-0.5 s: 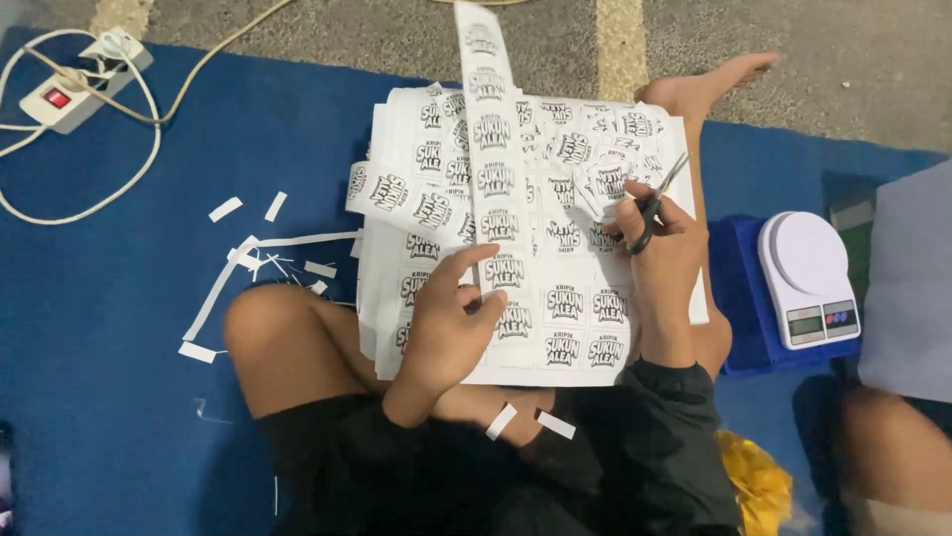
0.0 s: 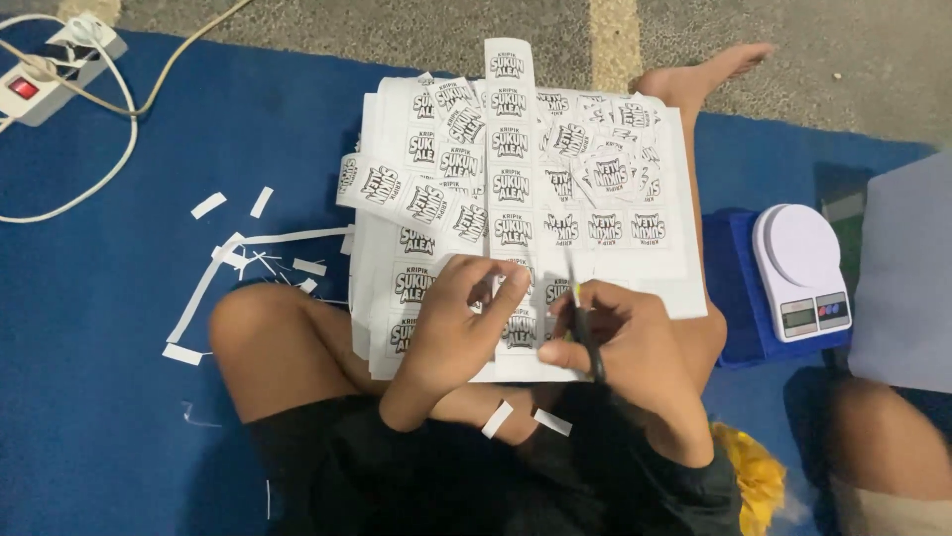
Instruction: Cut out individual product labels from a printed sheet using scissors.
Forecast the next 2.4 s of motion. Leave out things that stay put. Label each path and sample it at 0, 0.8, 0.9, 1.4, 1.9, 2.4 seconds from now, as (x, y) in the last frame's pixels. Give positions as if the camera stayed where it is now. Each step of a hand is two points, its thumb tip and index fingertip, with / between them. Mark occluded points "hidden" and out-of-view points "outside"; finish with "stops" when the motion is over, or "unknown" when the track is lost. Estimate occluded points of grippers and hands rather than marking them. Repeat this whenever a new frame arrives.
black-handled scissors: (580, 323) (585, 338) (598, 349) (568, 400) (565, 395) (564, 392)
left hand: (518, 269)/(512, 279) (519, 286)/(514, 262) (517, 287)/(524, 261) (541, 294)/(537, 252) (545, 322)/(541, 241) (540, 324)/(541, 241)
right hand: (533, 351)/(558, 318) (565, 385)/(555, 318) (585, 400)/(569, 328) (564, 428)/(532, 376) (551, 420)/(530, 367) (551, 423)/(533, 366)

